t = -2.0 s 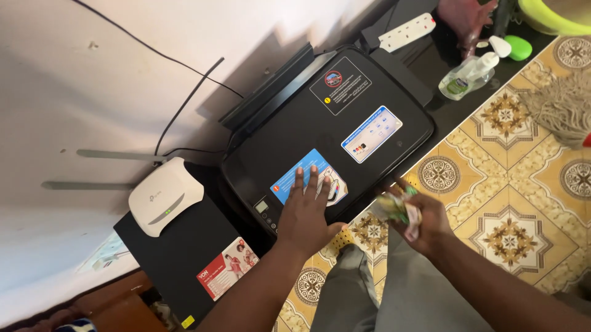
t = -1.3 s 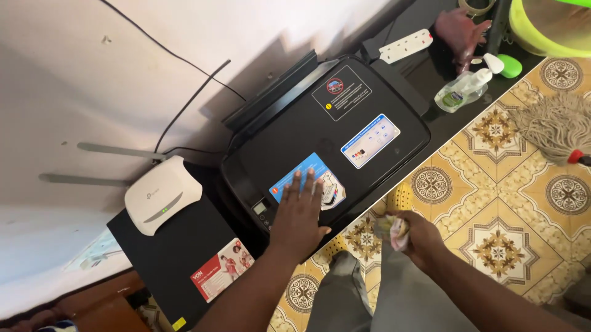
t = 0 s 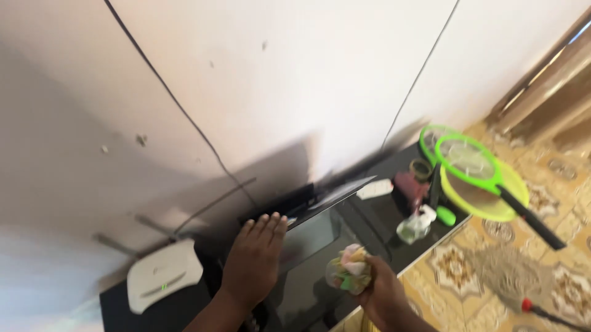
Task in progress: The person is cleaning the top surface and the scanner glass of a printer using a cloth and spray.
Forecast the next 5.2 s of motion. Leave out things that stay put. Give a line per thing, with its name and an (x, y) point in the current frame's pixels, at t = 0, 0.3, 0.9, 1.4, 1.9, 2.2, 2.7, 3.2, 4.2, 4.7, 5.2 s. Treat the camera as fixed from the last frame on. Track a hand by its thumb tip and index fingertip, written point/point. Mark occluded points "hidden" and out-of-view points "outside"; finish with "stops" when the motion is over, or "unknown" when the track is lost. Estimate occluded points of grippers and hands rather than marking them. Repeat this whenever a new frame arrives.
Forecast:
multicolored cleaning cloth: (349, 269) (327, 251) (332, 258) (336, 263) (269, 212) (266, 214) (301, 165) (269, 226) (243, 245) (292, 203) (242, 240)
black scanner lid with white underside: (314, 205) (285, 192) (273, 184) (290, 190) (288, 186) (282, 189) (274, 195) (272, 191) (275, 187) (270, 188) (278, 185)
left hand: (275, 247)/(281, 218) (246, 199)/(251, 182) (223, 162)/(219, 173) (239, 186)/(226, 204) (237, 194)/(233, 209) (234, 195)/(231, 211) (229, 195)/(227, 213) (227, 197)/(225, 211) (228, 194)/(227, 207) (227, 195)/(224, 210) (228, 188)/(231, 204)
right hand: (371, 257)/(351, 253) (345, 237)/(328, 235) unknown

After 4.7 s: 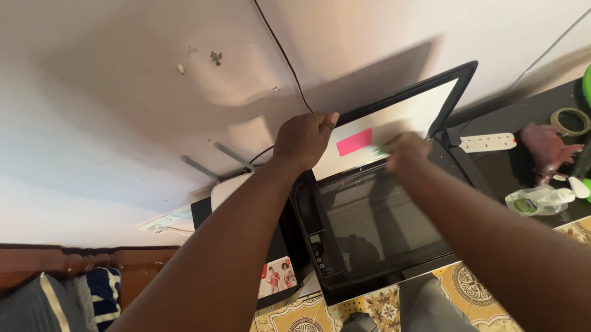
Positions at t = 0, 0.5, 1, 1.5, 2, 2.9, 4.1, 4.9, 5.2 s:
multicolored cleaning cloth: (390, 147) (328, 166) (436, 107) (370, 122) (464, 98) (443, 143) (445, 153) (398, 165) (347, 182)
black scanner lid with white underside: (385, 124) (397, 124) (395, 131) (400, 134) (391, 135) (399, 136) (400, 134) (398, 120) (400, 119)
left hand: (338, 117)/(327, 131) (344, 109)/(335, 127) (350, 101)/(339, 124) (347, 107)/(337, 129) (353, 114)/(347, 125) (355, 122)/(337, 132) (358, 119)/(339, 134) (327, 119)/(322, 98) (329, 125)/(322, 92)
right hand: (407, 139)/(405, 140) (339, 160)/(335, 159) (396, 114)/(402, 107) (350, 148)/(363, 124) (438, 124)/(453, 102) (450, 136)/(449, 140) (422, 173)/(431, 164) (388, 163)/(407, 163) (349, 180)/(353, 182)

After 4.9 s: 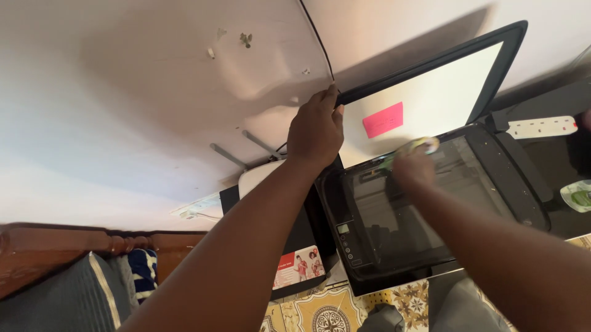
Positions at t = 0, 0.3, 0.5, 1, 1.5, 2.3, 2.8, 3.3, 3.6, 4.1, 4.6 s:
multicolored cleaning cloth: (414, 150) (362, 171) (351, 189) (375, 163) (339, 165) (396, 108) (380, 158) (381, 138) (382, 164) (391, 148) (395, 150)
black scanner lid with white underside: (414, 103) (416, 102) (414, 106) (415, 110) (395, 107) (401, 110) (413, 114) (412, 104) (411, 103) (414, 106) (403, 110)
left hand: (341, 107)/(335, 86) (343, 113)/(334, 80) (338, 113)/(333, 81) (335, 102)/(333, 108) (316, 101)/(313, 124) (322, 110)/(326, 119) (330, 102)/(334, 114) (329, 96)/(332, 106) (329, 94)/(331, 103) (338, 98)/(331, 119) (332, 105)/(323, 128)
right hand: (404, 149)/(423, 148) (364, 168)/(369, 170) (365, 175)/(364, 181) (372, 164)/(369, 162) (350, 158)/(344, 157) (394, 117)/(397, 119) (380, 154)/(371, 156) (396, 133)/(383, 129) (397, 150)/(381, 148) (374, 149)/(368, 150) (370, 149)/(364, 150)

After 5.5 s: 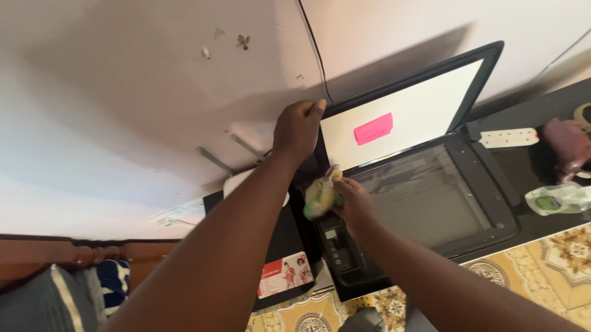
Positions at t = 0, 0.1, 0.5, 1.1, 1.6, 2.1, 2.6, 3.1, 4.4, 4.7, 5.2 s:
multicolored cleaning cloth: (322, 195) (337, 202) (364, 233) (386, 199) (331, 213) (421, 185) (347, 219) (317, 216) (328, 263) (317, 218) (338, 293)
black scanner lid with white underside: (398, 113) (398, 114) (376, 158) stops
left hand: (324, 104)/(318, 120) (318, 110)/(313, 111) (321, 241)/(312, 229) (306, 253)/(298, 222) (302, 250)/(298, 223) (303, 252)/(300, 220) (304, 255)/(301, 222) (307, 258)/(304, 226) (302, 259)/(301, 226) stops
right hand: (338, 179)/(331, 180) (350, 181)/(338, 184) (376, 229)/(368, 218) (377, 214)/(380, 204) (330, 234)/(320, 217) (427, 203)/(425, 184) (365, 235)/(352, 217) (337, 227)/(317, 213) (344, 266)/(340, 260) (327, 235)/(318, 212) (355, 303)/(342, 297)

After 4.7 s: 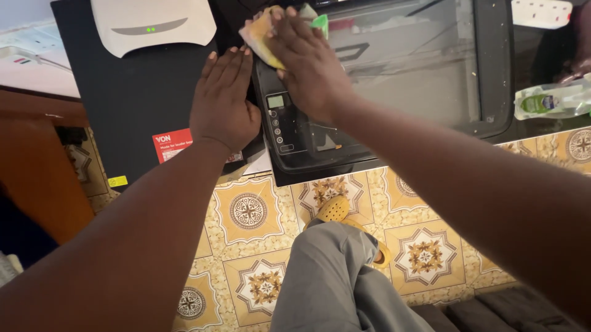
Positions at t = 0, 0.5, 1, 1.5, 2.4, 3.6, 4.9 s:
multicolored cleaning cloth: (272, 34) (292, 145) (294, 30) (276, 138) (289, 90) (342, 66) (278, 81)
right hand: (285, 65)/(275, 24) (312, 157)/(297, 149) (309, 57)/(301, 31) (296, 164)/(274, 148) (289, 133)/(274, 101) (338, 60)/(350, 17) (284, 120)/(268, 85)

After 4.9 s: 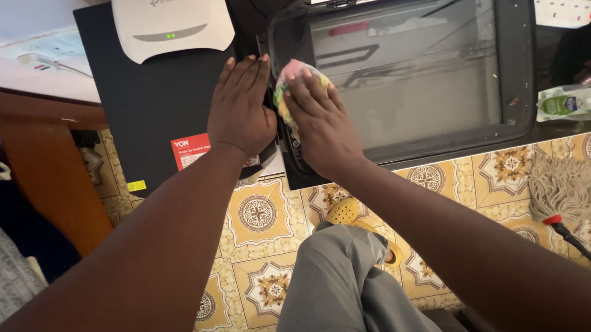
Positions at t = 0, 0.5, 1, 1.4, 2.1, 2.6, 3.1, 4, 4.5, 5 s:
multicolored cleaning cloth: (297, 88) (348, 114) (284, 34) (289, 88) (325, 113) (305, 36) (420, 116) (552, 94) (526, 112) (372, 81)
left hand: (265, 106)/(264, 56) (261, 104)/(264, 55) (267, 105)/(267, 62) (267, 101)/(269, 72) (262, 103)/(269, 47) (264, 105)/(272, 52) (261, 103)/(272, 54) (268, 96)/(281, 47) stops
right hand: (302, 126)/(287, 92) (345, 156)/(340, 119) (286, 64)/(282, 28) (292, 122)/(284, 86) (319, 146)/(319, 107) (302, 63)/(305, 20) (417, 141)/(424, 105) (557, 115)/(563, 87) (509, 140)/(507, 131) (359, 122)/(354, 85)

